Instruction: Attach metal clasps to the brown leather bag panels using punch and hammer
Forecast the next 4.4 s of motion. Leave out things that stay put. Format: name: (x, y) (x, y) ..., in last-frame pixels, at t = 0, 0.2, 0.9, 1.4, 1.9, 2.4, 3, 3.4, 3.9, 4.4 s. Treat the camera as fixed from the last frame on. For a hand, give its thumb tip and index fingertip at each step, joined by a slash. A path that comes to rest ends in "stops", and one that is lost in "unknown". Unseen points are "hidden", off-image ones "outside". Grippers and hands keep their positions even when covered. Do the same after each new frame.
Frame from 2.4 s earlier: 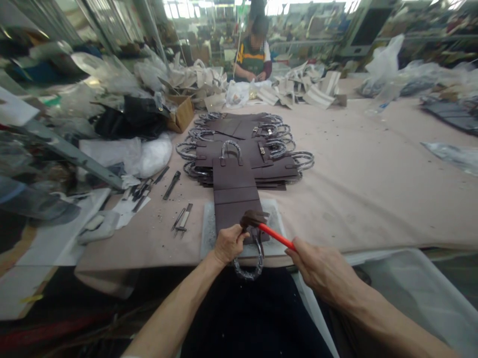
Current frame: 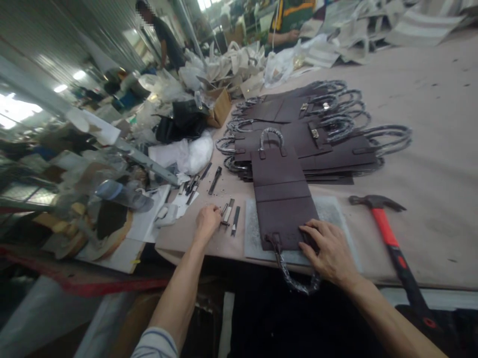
red and black claw hammer: (390, 241) (390, 241) (390, 241) (390, 241) (390, 241) (390, 241) (387, 244) (392, 234) (414, 278) (396, 246)
thin round metal punch: (223, 210) (223, 210) (223, 206) (281, 226) (284, 229) (289, 231) stops
left hand: (219, 211)/(221, 212) (226, 207)/(222, 209) (222, 215)/(220, 213) (286, 224)/(280, 222) (286, 229)/(286, 229) (288, 232)/(293, 234) (292, 235)/(297, 236) stops
right hand: (303, 241)/(300, 228) (302, 241)/(301, 228) (302, 244)/(301, 230) (302, 244)/(301, 230) (302, 245)/(302, 230) (303, 245)/(302, 231) (379, 253)/(385, 244) (377, 247)/(377, 257) (390, 283)/(393, 292) (393, 249)/(399, 264)

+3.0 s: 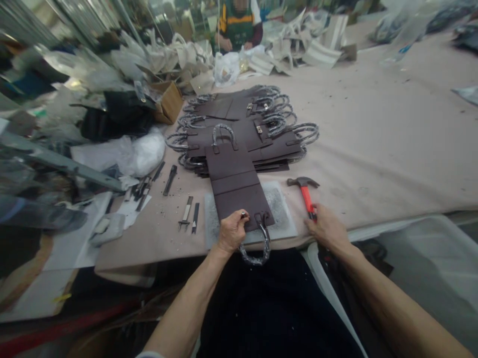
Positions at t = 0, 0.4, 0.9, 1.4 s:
red and black claw hammer: (310, 209) (305, 198) (310, 222) (314, 208)
right hand: (306, 216)/(309, 209) (298, 209)/(299, 217) (299, 228)/(304, 235) (313, 211)/(316, 220)

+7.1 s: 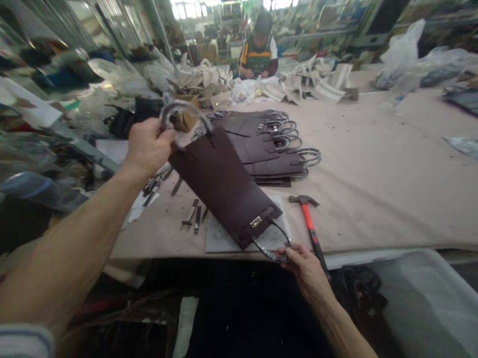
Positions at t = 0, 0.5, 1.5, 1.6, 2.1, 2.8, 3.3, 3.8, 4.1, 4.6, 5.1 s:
brown leather bag panel: (224, 186) (249, 193) stops
two-pronged steel punch: (190, 214) (190, 214) (190, 214) (190, 214) (191, 208) (199, 209) (218, 227) stops
left hand: (174, 132)/(172, 136) (233, 213)/(234, 206) (191, 215)/(187, 215) (189, 216)/(186, 215) (194, 211)/(191, 212) (207, 213)/(201, 208) (228, 229)/(225, 225) stops
right hand: (284, 245)/(286, 245) (259, 257)/(260, 257) (256, 229)/(257, 225) (256, 227)/(256, 223) (257, 229)/(256, 221) (248, 233)/(245, 222) (247, 234)/(246, 222) (248, 234)/(245, 221) (248, 243)/(238, 238) (249, 247)/(236, 238) (248, 248)/(235, 238)

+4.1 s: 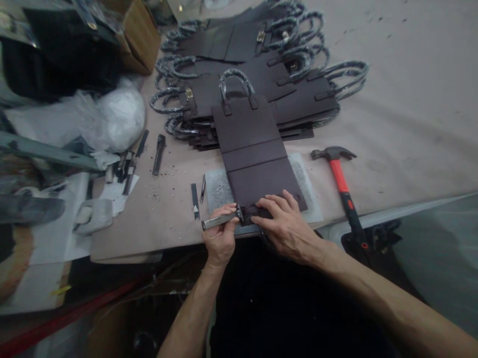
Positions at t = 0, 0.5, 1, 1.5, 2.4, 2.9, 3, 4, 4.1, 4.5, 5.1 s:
red and black claw hammer: (344, 191) (344, 191) (344, 191) (344, 191) (344, 191) (344, 191) (344, 191) (344, 191) (344, 191) (342, 189) (357, 187)
two-pronged steel punch: (222, 219) (221, 217) (222, 218) (221, 217) (222, 217) (227, 217) (231, 216) (238, 209) (240, 210) (245, 207) (246, 201)
left hand: (236, 216)/(232, 214) (236, 215)/(232, 213) (237, 215)/(231, 213) (235, 214)/(230, 212) (236, 216)/(232, 212) (239, 215)/(238, 212) (242, 214)/(241, 212) (246, 210)/(250, 209) stops
right hand: (266, 226)/(251, 220) (267, 229)/(248, 219) (266, 230)/(248, 220) (268, 229)/(248, 217) (268, 232)/(248, 222) (268, 232)/(249, 221) (268, 233)/(249, 221) (270, 229)/(252, 220) (286, 219)/(269, 211) (342, 198)/(347, 194) (354, 214)/(358, 226)

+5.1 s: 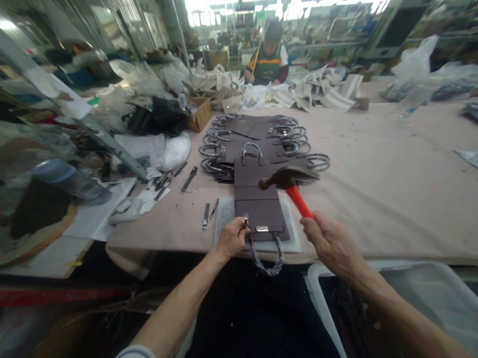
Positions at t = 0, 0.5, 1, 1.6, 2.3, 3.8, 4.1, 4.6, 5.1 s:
red and black claw hammer: (306, 212) (284, 230) (300, 221) (318, 231) stops
two-pronged steel punch: (246, 220) (245, 222) (246, 222) (247, 224) (231, 213) (275, 220) (276, 225) (275, 224) (282, 222)
left hand: (245, 229)/(249, 228) (245, 229)/(249, 228) (245, 230)/(249, 227) (246, 230)/(248, 227) (236, 220)/(236, 218) (276, 229)/(278, 226) (275, 231)/(279, 231) (275, 230)/(277, 229) (278, 229)/(282, 228)
right hand: (301, 220)/(307, 233) (296, 228)/(301, 240) (299, 228)/(309, 238) (284, 233)/(282, 222) (277, 236)/(279, 224) (284, 244)/(276, 239) stops

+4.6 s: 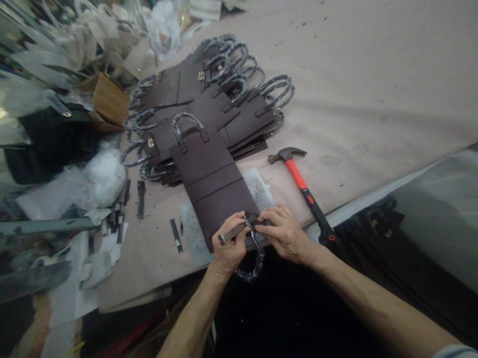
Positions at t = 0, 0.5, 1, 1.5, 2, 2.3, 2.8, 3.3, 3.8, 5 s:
red and black claw hammer: (303, 187) (303, 187) (304, 188) (334, 188) (318, 261) (327, 201) (304, 191) stops
brown leather bag panel: (214, 183) (215, 183) (210, 187) (206, 191) (206, 193) (205, 190) (207, 191) (210, 187) (209, 189) (206, 193)
two-pronged steel punch: (234, 231) (240, 225) (243, 221) (247, 216) (249, 217) (251, 216) (248, 215) (150, 227) (147, 244) (147, 244)
left hand: (245, 225)/(247, 222) (248, 222)/(252, 219) (250, 221)/(252, 218) (250, 222)/(254, 218) (251, 221)/(254, 224) (252, 222)/(254, 222) (250, 222)/(255, 217) (163, 230)/(164, 237) (208, 239)/(206, 237) (213, 254)/(221, 245)
right hand: (265, 231)/(254, 231) (265, 231)/(254, 230) (303, 205)/(306, 195) (318, 219)/(327, 231) (355, 296)/(372, 296) (327, 215)/(346, 228) (258, 226)/(250, 211) (255, 225)/(248, 213) (245, 223)/(245, 223) (250, 239)/(244, 237)

